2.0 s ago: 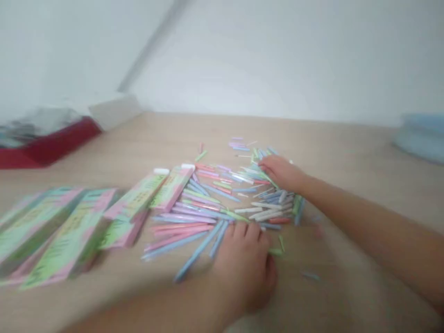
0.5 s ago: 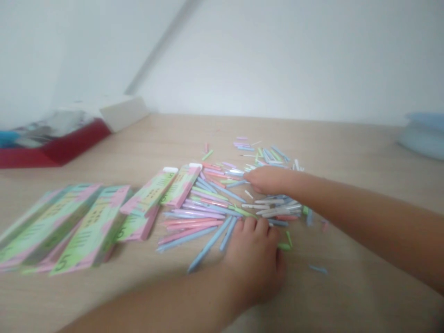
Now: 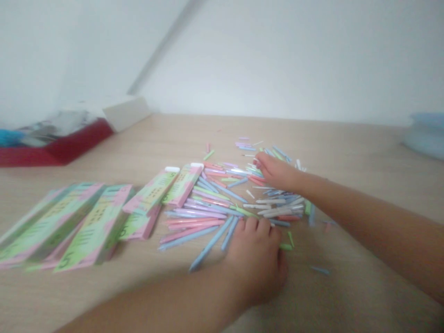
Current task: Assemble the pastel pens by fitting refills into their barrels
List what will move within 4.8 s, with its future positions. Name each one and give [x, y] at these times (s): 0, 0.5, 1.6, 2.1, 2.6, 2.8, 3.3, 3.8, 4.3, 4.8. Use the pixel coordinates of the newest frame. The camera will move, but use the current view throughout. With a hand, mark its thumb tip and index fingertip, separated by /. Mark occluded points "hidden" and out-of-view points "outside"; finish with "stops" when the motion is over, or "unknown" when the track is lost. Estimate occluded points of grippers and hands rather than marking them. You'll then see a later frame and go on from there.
white pen refill: hidden hidden [315, 234] [333, 247] [357, 265] [369, 274] [359, 261] [353, 259] [356, 260] [339, 266]
left hand: [285, 254]/[277, 240] [285, 253]/[277, 240] [314, 277]/[306, 244] [318, 290]/[317, 284] [300, 262]/[298, 265] [295, 255]/[294, 261] [291, 252]/[290, 260] [292, 253]/[290, 262] [291, 252]/[289, 262] [294, 258]/[294, 264]
right hand: [256, 163]/[254, 166] [271, 186]/[271, 188] [300, 239]/[301, 253] unknown

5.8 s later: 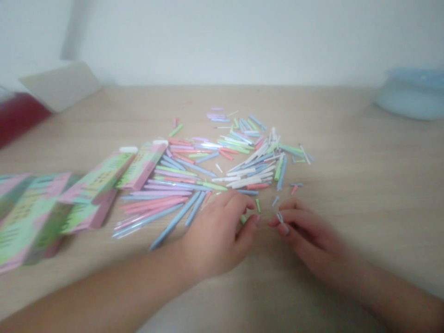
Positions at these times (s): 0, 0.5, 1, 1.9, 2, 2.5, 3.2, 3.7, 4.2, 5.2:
white pen refill: [280, 218] [271, 244] [274, 233] [302, 218] [302, 221] [291, 229] [284, 232] [278, 246] [279, 246] [276, 233]
pink pen barrel: [227, 207] [236, 207] [242, 205] [253, 213] [256, 216] [262, 226] [262, 227] [258, 240] [250, 239] [251, 229]
green pen grip piece: [244, 219] [256, 204] stops
left hand: [253, 219]/[252, 213] [227, 210]/[228, 208] [236, 208]/[234, 208] [244, 217]/[245, 212] [245, 219]/[247, 214] [252, 225]/[253, 224] [251, 227]/[252, 230] [257, 242]/[243, 244] [258, 243]/[244, 243] [250, 233]/[253, 225]
right hand: [277, 225]/[270, 234] [265, 253]/[252, 251] [264, 236]/[252, 231] [297, 220]/[285, 218] [294, 225]/[280, 224] [277, 241]/[277, 214] [292, 237]/[285, 236] [278, 252]/[269, 250] [272, 259]/[260, 244] [271, 229]/[267, 233]

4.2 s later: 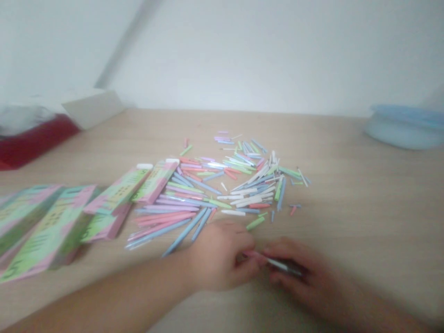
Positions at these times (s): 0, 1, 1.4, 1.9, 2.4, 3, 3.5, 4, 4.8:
white pen refill: [279, 265] [276, 252] [275, 248] [278, 248] [276, 247] [276, 247] [277, 247] [276, 249] hidden
pink pen barrel: [253, 254] [252, 246] [254, 247] [257, 247] [258, 245] [256, 246] [257, 246] [259, 247] [255, 237]
small pink pen tip: hidden hidden hidden hidden hidden [307, 246] [302, 244] [294, 248] [273, 240]
left hand: [259, 260]/[246, 261] [252, 251]/[254, 243] [254, 251]/[254, 243] [257, 252]/[256, 244] [258, 251]/[255, 246] [256, 248]/[253, 251] [254, 248]/[254, 249] [257, 248]/[253, 249] [252, 236]/[248, 240]
right hand: [272, 277]/[261, 261] [272, 249]/[268, 252] [289, 211]/[281, 202] [244, 156]/[243, 157] [244, 146]/[244, 147] [312, 251]/[308, 250] [308, 253]/[301, 249] [299, 257]/[292, 254] [275, 242]/[265, 240]

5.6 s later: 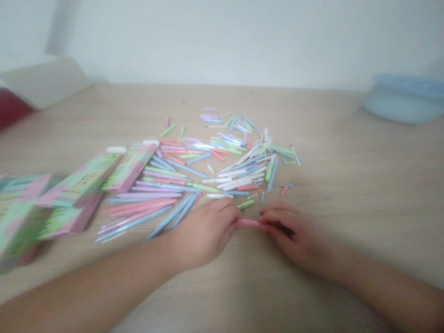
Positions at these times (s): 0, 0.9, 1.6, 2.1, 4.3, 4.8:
white pen refill: hidden hidden [267, 207] [269, 203] [287, 197] [262, 245]
pink pen barrel: [243, 223] [234, 222] [226, 207] [227, 208] hidden hidden
small pink pen tip: [257, 224] [253, 223] [251, 213] stops
left hand: [240, 223]/[236, 227] [241, 225]/[235, 223] [224, 209]/[225, 205] [225, 209]/[227, 207] [246, 247]/[253, 230] [243, 239]/[249, 231]
right hand: [265, 226]/[257, 226] [260, 229]/[259, 233] [278, 216]/[279, 223] [277, 211]/[277, 218] [285, 210]/[289, 219] [262, 246]/[271, 252]

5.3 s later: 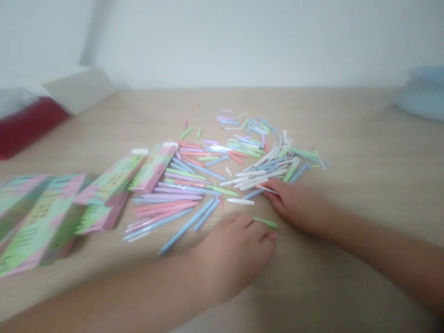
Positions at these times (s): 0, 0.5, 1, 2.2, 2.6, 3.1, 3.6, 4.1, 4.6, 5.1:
white pen refill: [265, 200] [251, 160] [234, 176] [230, 171] [219, 183] [237, 180] [246, 174] [293, 205] [290, 205] [296, 203]
left hand: [265, 250]/[271, 242] [270, 260]/[277, 248] [273, 263]/[269, 260] [270, 259]/[268, 258] [269, 259]/[269, 256] [270, 259]/[270, 257] [266, 248]/[266, 246] [258, 235]/[256, 239] [257, 228]/[258, 228] [255, 218]/[253, 219]

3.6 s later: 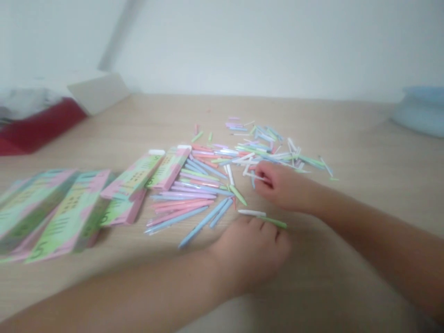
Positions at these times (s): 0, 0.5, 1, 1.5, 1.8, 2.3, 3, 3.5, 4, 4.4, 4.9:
white pen refill: [257, 177] [301, 206] [297, 206] [304, 204] [305, 204] [310, 205] [306, 215] [407, 219] [333, 188] [306, 176] [285, 143]
small pink pen tip: hidden hidden [275, 221] [271, 216] [273, 213] [275, 213] [279, 225] [277, 222] [285, 230] [284, 232] [282, 224]
blue pen barrel: [308, 183] [308, 183] [308, 183] [308, 183] [308, 183] [308, 183] [308, 183] [308, 183] [308, 183] [286, 177] hidden
left hand: [275, 246]/[275, 244] [268, 234]/[266, 237] [268, 226]/[268, 226] [266, 217]/[264, 218] [269, 211]/[265, 216] [275, 212]/[263, 215] [281, 228]/[279, 233] [280, 225]/[277, 233] [282, 232]/[276, 240] [285, 234]/[278, 240] [282, 224]/[279, 232]
right hand: [256, 183]/[259, 186] [284, 217]/[290, 223] [281, 221]/[286, 224] [278, 221]/[287, 225] [279, 219]/[284, 222] [283, 220]/[286, 222] [279, 231]/[280, 233] [368, 218]/[348, 225] unknown

